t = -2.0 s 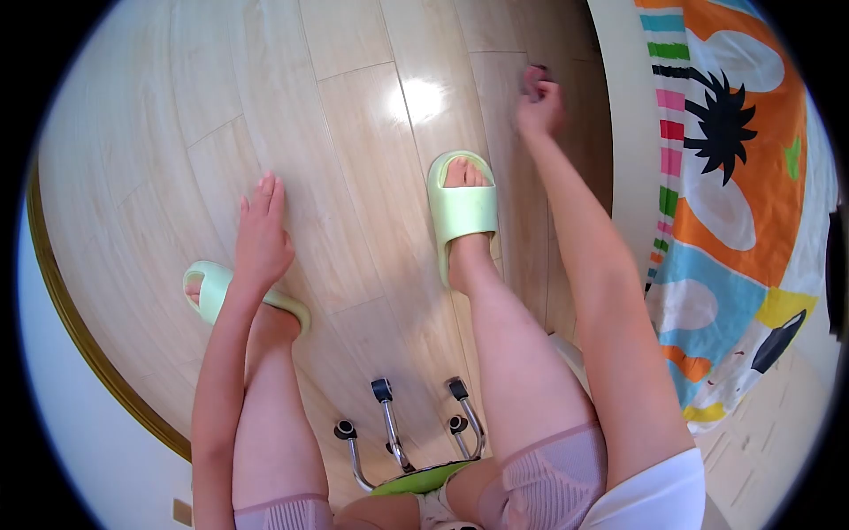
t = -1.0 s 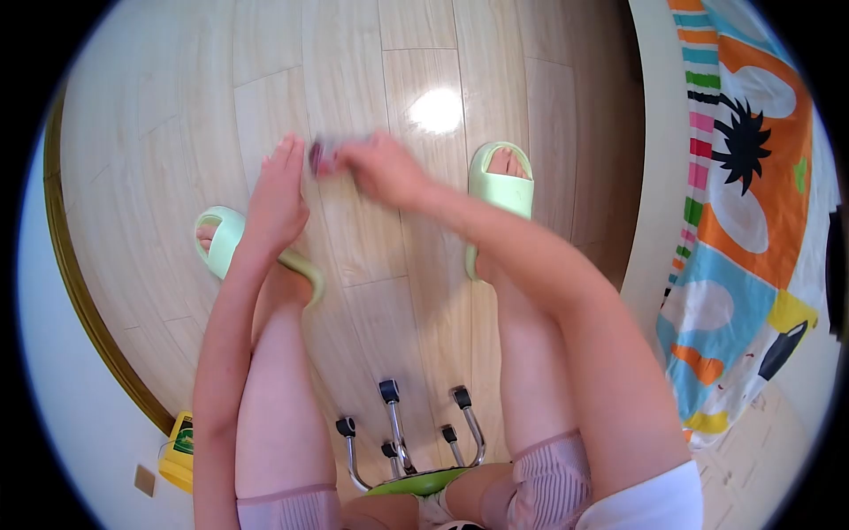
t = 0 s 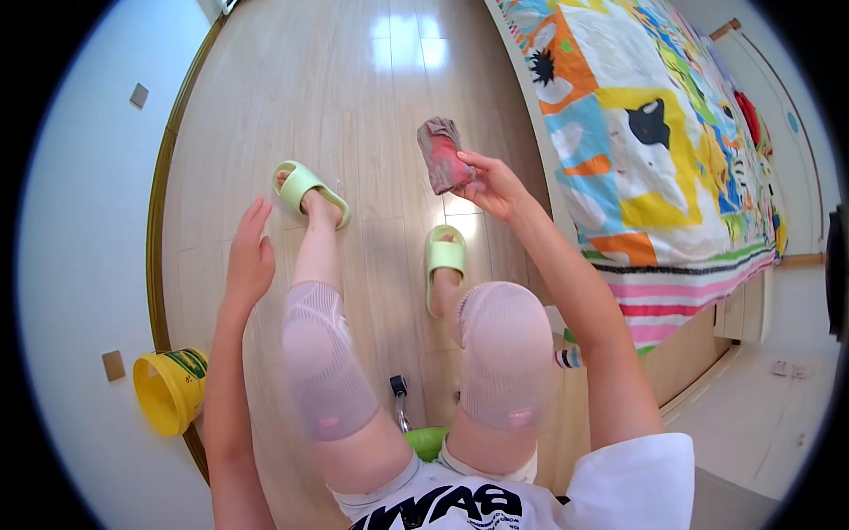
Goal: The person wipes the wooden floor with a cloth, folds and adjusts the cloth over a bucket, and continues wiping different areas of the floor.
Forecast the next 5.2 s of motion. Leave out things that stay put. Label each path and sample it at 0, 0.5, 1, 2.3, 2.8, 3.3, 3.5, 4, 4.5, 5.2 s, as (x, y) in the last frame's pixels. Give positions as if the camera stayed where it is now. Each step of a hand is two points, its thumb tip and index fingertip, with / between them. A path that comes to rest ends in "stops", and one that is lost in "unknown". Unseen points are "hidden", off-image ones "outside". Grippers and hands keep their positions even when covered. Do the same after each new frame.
pink and gray cleaning cloth: (443, 155) (453, 197) (415, 309) (371, 186) (402, 182) (521, 211) (436, 181) (539, 294) (437, 185) (401, 185)
left hand: (260, 239)/(268, 204) (467, 258)/(450, 217) (345, 346)/(375, 310) (373, 197)/(374, 186) (399, 184)/(400, 176) (374, 209)/(376, 198) (396, 206)/(401, 196) (380, 218)/(385, 210) (376, 222)/(381, 213) (332, 232)/(330, 220)
right hand: (461, 153)/(450, 147) (462, 209)/(458, 182) (460, 347)/(460, 246) (372, 187)/(371, 185) (408, 185)/(408, 189) (516, 218)/(522, 218) (442, 192)/(442, 187) (533, 295)/(538, 295) (441, 196)/(445, 189) (399, 196)/(404, 190)

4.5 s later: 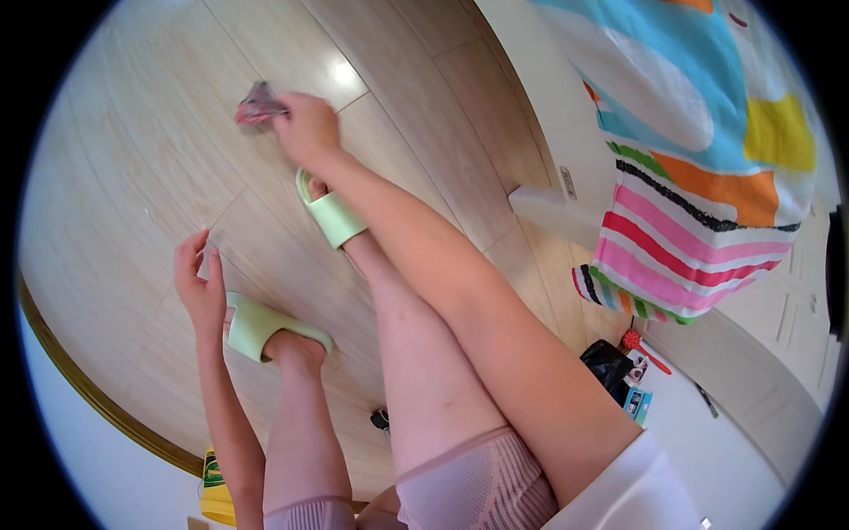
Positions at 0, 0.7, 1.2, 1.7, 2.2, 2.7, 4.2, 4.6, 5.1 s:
pink and gray cleaning cloth: (260, 107) (209, 151) (489, 114) (189, 107) (477, 68) (157, 124) outside (131, 206) (165, 93)
left hand: (211, 250)/(207, 231) (187, 283)/(174, 269) (174, 273)/(150, 265) (183, 227)/(143, 216) (192, 244)/(147, 238) (188, 245)/(144, 239) stops
right hand: (278, 118)/(278, 102) (217, 170)/(218, 152) (487, 121)/(496, 117) (209, 113)/(207, 100) (475, 72)/(489, 68) (179, 127)/(172, 124) outside (146, 186)/(131, 190) (186, 91)/(172, 86)

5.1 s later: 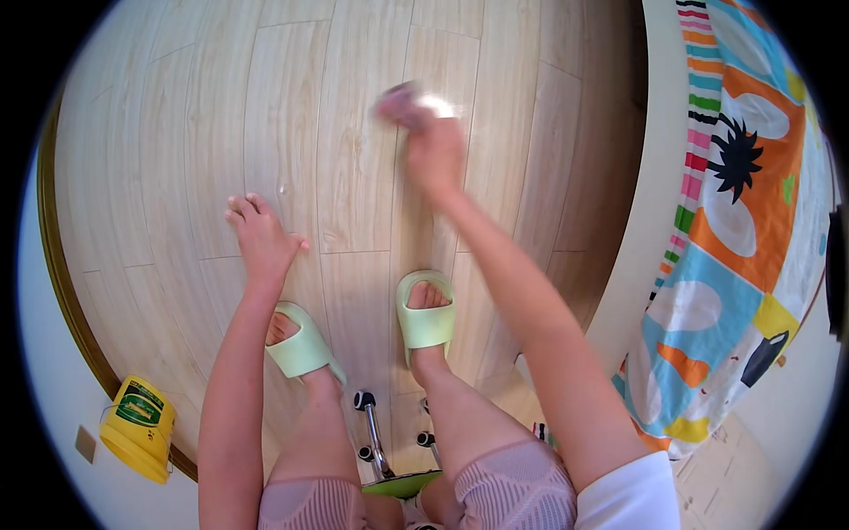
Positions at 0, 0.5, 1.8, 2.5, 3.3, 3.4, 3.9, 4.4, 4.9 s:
pink and gray cleaning cloth: (403, 106) (566, 175) (245, 161) (286, 142) (277, 215) (231, 268) (521, 228) (234, 299) (480, 121)
left hand: (297, 243)/(250, 195) (300, 243)/(252, 197) (296, 243)/(249, 198) (293, 238)/(246, 200) (201, 336)/(192, 325) (206, 346)/(197, 332) (253, 381)/(249, 367) (240, 355)/(236, 338) (192, 338)/(185, 322)
right hand: (421, 132)/(415, 110) (562, 179)/(570, 178) (277, 165)/(259, 156) (306, 158)/(303, 142) (288, 229)/(288, 211) (252, 276)/(245, 262) (507, 235)/(522, 231) (258, 309)/(249, 296) (466, 132)/(488, 127)

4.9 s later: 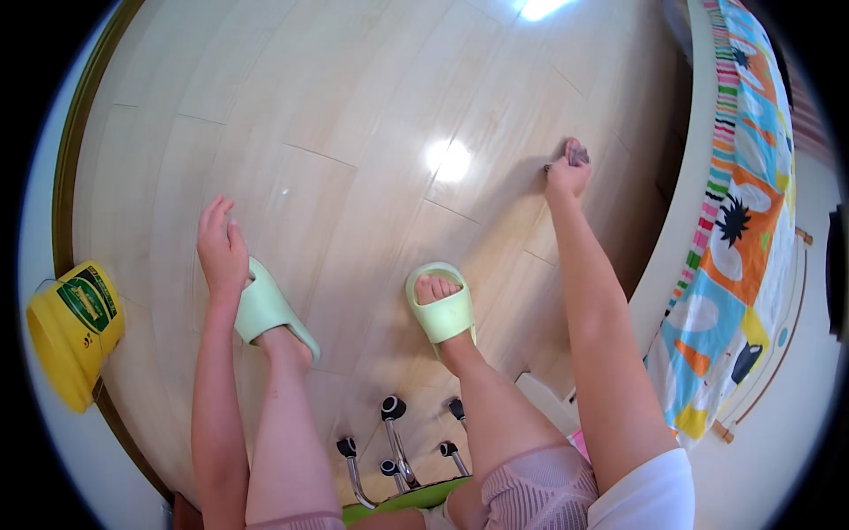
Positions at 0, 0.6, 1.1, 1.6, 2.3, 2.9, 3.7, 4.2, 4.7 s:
pink and gray cleaning cloth: (574, 155) (232, 189) (377, 134) (252, 176) (495, 240) (534, 276) (520, 300) (455, 264) (521, 375)
left hand: (228, 225)/(231, 201) (204, 226)/(200, 204) (224, 248)/(180, 215) (227, 247)/(184, 213) (236, 229)/(210, 214) (300, 254)/(320, 232) (356, 301)/(376, 296) (378, 319)/(399, 299) (361, 332)/(395, 303)
right hand: (563, 158)/(576, 162) (260, 191)/(242, 183) (383, 160)/(387, 146) (275, 196)/(274, 178) (486, 258)/(492, 248) (529, 290)/(536, 285) (512, 317)/(522, 311) (448, 288)/(454, 276) (507, 377)/(519, 375)

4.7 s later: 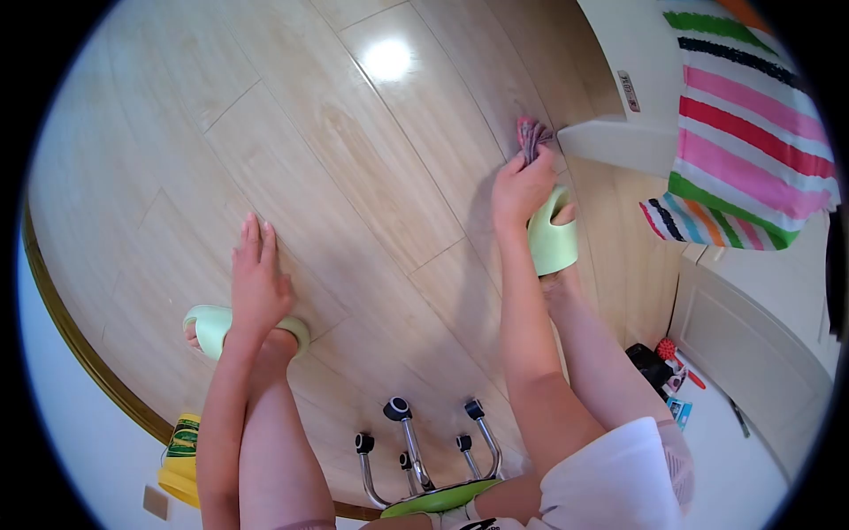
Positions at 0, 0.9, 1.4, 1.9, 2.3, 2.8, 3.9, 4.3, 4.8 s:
pink and gray cleaning cloth: (532, 138) (502, 86) (382, 97) outside (205, 222) (415, 121) (168, 215) (351, 15) (183, 273)
left hand: (278, 277)/(267, 224) (284, 281)/(268, 222) (279, 283)/(267, 222) (278, 287)/(264, 220) (274, 298)/(267, 241) (269, 280)/(254, 232) (231, 283)/(232, 264) (189, 301)/(184, 283) (183, 316)/(179, 302)
right hand: (516, 158)/(530, 141) (485, 108)/(501, 95) (398, 122)/(402, 110) (430, 1)/outside (231, 215)/(212, 207) (407, 149)/(422, 134) (191, 216)/(175, 211) (355, 29)/(364, 17) (208, 278)/(192, 268)

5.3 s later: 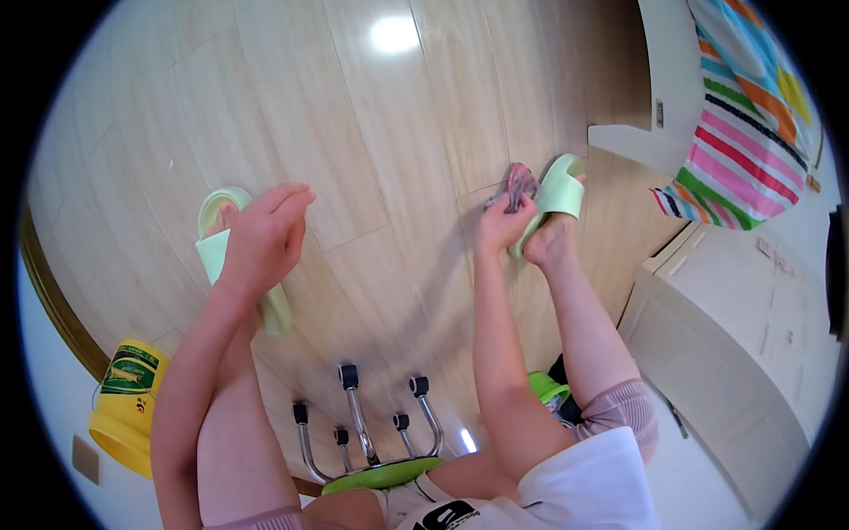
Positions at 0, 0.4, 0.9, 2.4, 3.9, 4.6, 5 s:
pink and gray cleaning cloth: (516, 187) (236, 119) (510, 195) (211, 150) (188, 183) (254, 275) (228, 267)
left hand: (293, 213)/(307, 198) (232, 216)/(238, 198) (195, 270)/(195, 255) (118, 275)/(113, 261) (100, 288)/(97, 275) (146, 284)/(145, 270) (147, 299)/(145, 285)
right hand: (508, 196)/(522, 194) (246, 149)/(247, 131) (497, 204)/(510, 201) (215, 183)/(224, 165) (205, 163)/(185, 178) (267, 254)/(251, 262) (229, 267)/(222, 261)

